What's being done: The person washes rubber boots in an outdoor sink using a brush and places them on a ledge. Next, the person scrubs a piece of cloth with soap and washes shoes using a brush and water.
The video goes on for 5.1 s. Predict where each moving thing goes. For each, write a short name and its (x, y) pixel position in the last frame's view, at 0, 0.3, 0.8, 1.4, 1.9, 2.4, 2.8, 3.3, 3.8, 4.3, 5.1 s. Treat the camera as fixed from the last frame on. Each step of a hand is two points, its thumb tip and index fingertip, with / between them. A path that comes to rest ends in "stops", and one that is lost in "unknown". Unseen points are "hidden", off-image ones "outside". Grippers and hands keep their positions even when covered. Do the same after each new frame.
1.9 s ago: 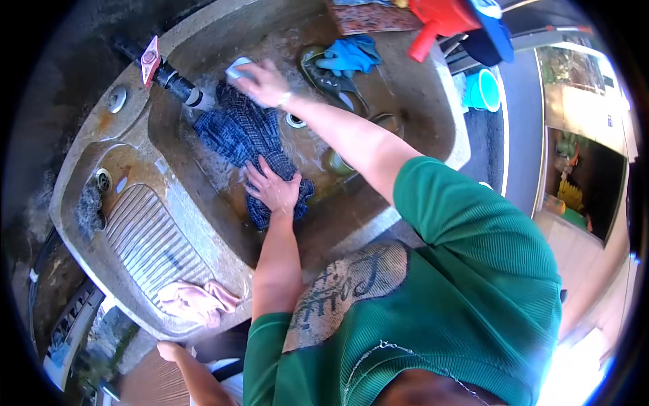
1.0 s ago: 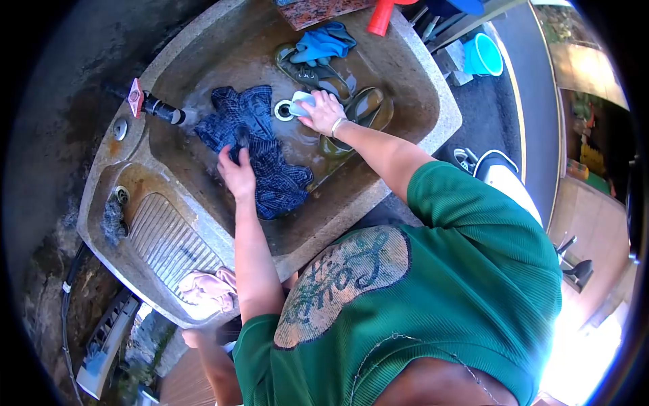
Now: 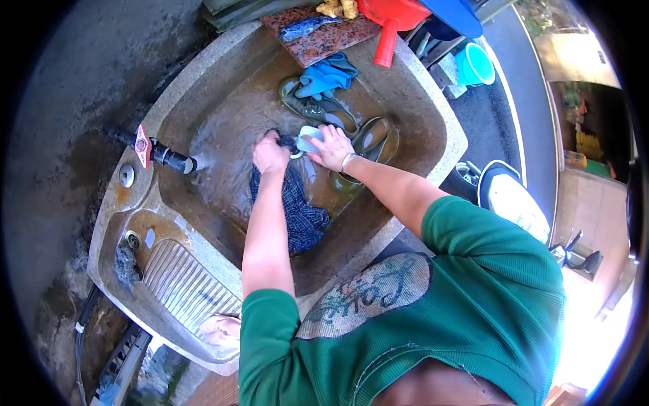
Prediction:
blue plaid cloth: (289, 203) (259, 138) (266, 178) (277, 191) (256, 174) (256, 199) (181, 258) (182, 274) stops
pale blue scrub brush: (311, 140) (330, 155) (307, 204) (263, 216) (227, 174) (463, 197) (438, 214) (438, 214) (330, 164) (181, 211) (162, 186)
olive green shoe: (317, 106) (317, 106) (317, 106) (317, 106) (317, 106) (317, 106) (310, 106) (241, 175) (243, 170) (241, 165) (246, 175)
left hand: (285, 145)/(277, 137) (266, 146)/(252, 140) (305, 230)/(301, 212) (303, 210)/(256, 211) (282, 190)/(247, 196) (240, 215)/(219, 200) (176, 293)/(154, 286) (186, 295)/(161, 299) (233, 167)/(239, 162) (226, 173)/(247, 158) (225, 170)/(243, 156)
right hand: (310, 155)/(305, 138) (309, 154)/(305, 137) (307, 152)/(301, 135) (274, 196)/(260, 187) (238, 167)/(232, 154) (363, 135)/(359, 119) (318, 137)/(313, 133) (268, 201)/(260, 197) (344, 143)/(320, 130) (251, 182)/(244, 153) (228, 159)/(227, 133)

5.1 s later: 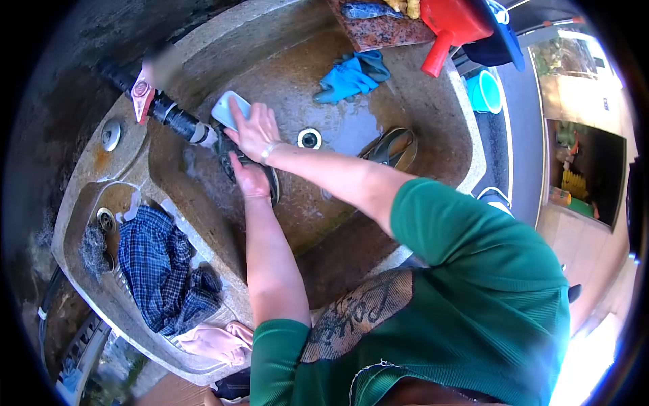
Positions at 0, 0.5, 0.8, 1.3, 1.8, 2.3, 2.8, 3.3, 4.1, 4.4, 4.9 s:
pale blue scrub brush: (232, 111) (245, 150) (216, 86) (262, 159) (201, 250) (205, 206) (159, 241) (144, 284) (176, 246) (183, 213) (174, 200)
olive green shoe: (248, 162) (243, 150) (246, 158) (257, 168) (260, 153) (260, 158) (252, 154) (253, 152) (255, 152) (252, 152) (244, 147)
left hand: (228, 152)/(250, 140) (228, 153)/(250, 141) (228, 151)/(248, 139) (253, 150)/(256, 144) (223, 159)/(240, 140) (229, 154)/(242, 140) (228, 151)/(236, 137) (219, 166)/(241, 144) (216, 163)/(238, 138) (225, 156)/(241, 140) (228, 147)/(237, 135)
right hand: (237, 139)/(242, 107) (256, 169)/(258, 135) (241, 143)/(245, 109) (250, 125)/(247, 98) (244, 150)/(238, 129) (276, 171)/(259, 154) (231, 146)/(228, 118) (238, 167)/(230, 140) (258, 170)/(248, 145) (263, 150)/(252, 128) (250, 144)/(240, 123)

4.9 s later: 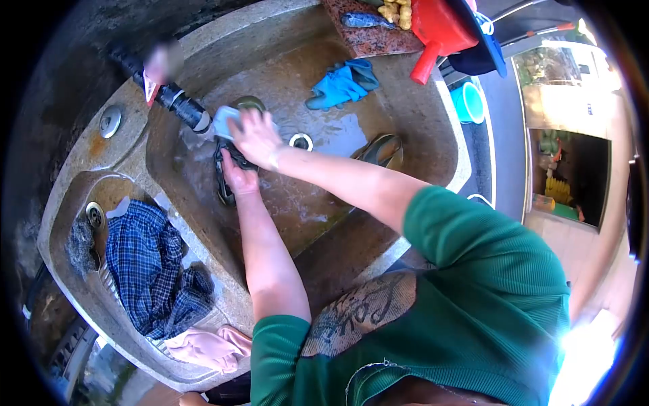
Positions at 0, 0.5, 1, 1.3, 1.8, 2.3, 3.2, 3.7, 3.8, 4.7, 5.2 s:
pale blue scrub brush: (229, 123) (221, 119) (261, 139) (248, 131) (324, 134) (324, 133) (230, 119) (266, 169) (234, 135) (225, 126) (261, 130)
olive green shoe: (236, 150) (236, 150) (241, 147) (232, 143) (208, 137) (276, 151) (250, 188) (248, 183) (249, 185) (248, 184) (251, 192)
left hand: (221, 148)/(230, 137) (218, 148)/(229, 134) (218, 145)/(228, 134) (212, 144)/(223, 131) (182, 148)/(192, 131) (254, 129)/(251, 137) (227, 156)/(226, 150) (228, 156)/(230, 155) (228, 155)/(232, 153) (227, 150)/(233, 147) (246, 145)/(257, 147)
right hand: (245, 145)/(236, 124) (234, 140)/(222, 124) (260, 146)/(245, 132) (259, 145)/(245, 133) (322, 152)/(315, 130) (324, 153)/(315, 131) (234, 145)/(235, 126) (257, 175)/(247, 161) (238, 155)/(231, 141) (228, 146)/(226, 127) (261, 137)/(259, 124)

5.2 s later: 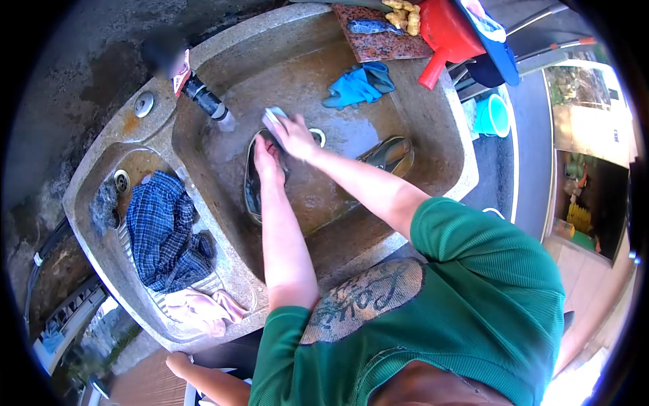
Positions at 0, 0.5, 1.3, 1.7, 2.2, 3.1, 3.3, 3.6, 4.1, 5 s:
pale blue scrub brush: (276, 122) (277, 141) (249, 122) (300, 117) (286, 118) (361, 132) (361, 132) (361, 132) (361, 132) hidden
olive green shoe: (264, 177) (261, 180) (261, 181) (254, 158) (250, 160) (255, 154) (256, 154) (236, 147) (257, 155) (239, 134)
left hand: (263, 134)/(273, 137) (269, 148)/(270, 151) (270, 147)/(265, 142) (289, 142)/(292, 132) (284, 138)/(278, 129) (275, 198)/(272, 181) (260, 208)/(258, 198) (220, 189)/(217, 178) (226, 149)/(196, 136) (228, 148)/(192, 148)
right hand: (276, 128)/(276, 117) (274, 153)/(268, 138) (256, 141)/(250, 127) (301, 115)/(299, 107) (280, 131)/(278, 117) (252, 164)/(266, 148) (247, 159)/(256, 150) (240, 145)/(228, 140) (263, 155)/(263, 159) (256, 123)/(260, 126)

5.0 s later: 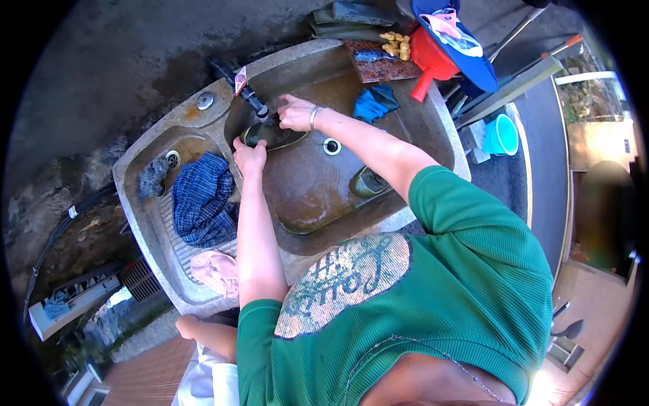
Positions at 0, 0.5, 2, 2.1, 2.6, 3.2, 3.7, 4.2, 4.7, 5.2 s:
pale blue scrub brush: hidden hidden (345, 136) (336, 136) (322, 131) (270, 125) (281, 109) (270, 143) (296, 101) (279, 133)
olive green shoe: (274, 132) (291, 159) (290, 152) (278, 143) (269, 133) (264, 140) (268, 137) (273, 137) (278, 143) (279, 151)
left hand: (265, 141)/(237, 139) (270, 149)/(303, 158) (277, 154)/(300, 151) (265, 146)/(291, 140) (253, 134)/(279, 128) (286, 159)/(240, 143) (288, 162)/(258, 142) (282, 156)/(264, 142) (276, 154)/(264, 145) (265, 155)/(266, 153)
right hand: (287, 125)/(290, 127) (303, 143)/(305, 143) (343, 145)/(349, 119) (336, 140)/(340, 119) (321, 129)/(318, 126) (274, 143)/(269, 132) (280, 128)/(277, 115) (274, 146)/(270, 133) (290, 119)/(291, 106) (284, 151)/(280, 133)

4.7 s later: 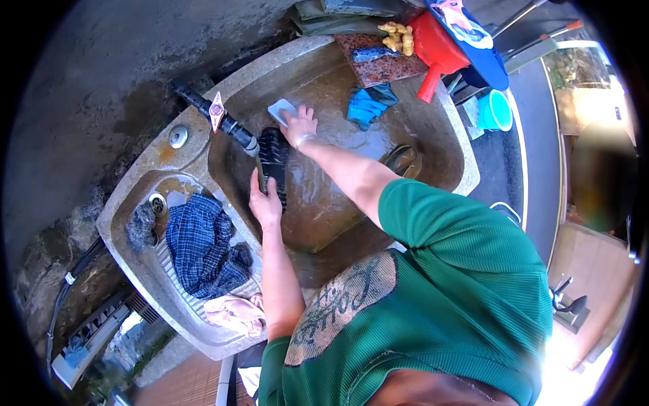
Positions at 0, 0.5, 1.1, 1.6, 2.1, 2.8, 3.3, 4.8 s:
pale blue scrub brush: (284, 113) (272, 156) (310, 138) (280, 167) (275, 149) (265, 167) (272, 120) (273, 138)
olive green shoe: (272, 166) (273, 172) (299, 177) (275, 168) (284, 180) (280, 176) (280, 179) (280, 183)
left hand: (272, 180)/(257, 170) (259, 180)/(259, 176) (295, 134)/(266, 129) (280, 192)/(257, 192) (290, 201)/(264, 202) (287, 199)/(266, 203) (288, 198)/(268, 204) (277, 197)/(268, 204)
right hand: (281, 134)/(279, 118) (280, 175)/(273, 156) (305, 146)/(309, 134) (287, 184)/(282, 166) (283, 166)/(276, 155) (277, 178)/(266, 167) (271, 139)/(269, 127) (275, 161)/(270, 147)

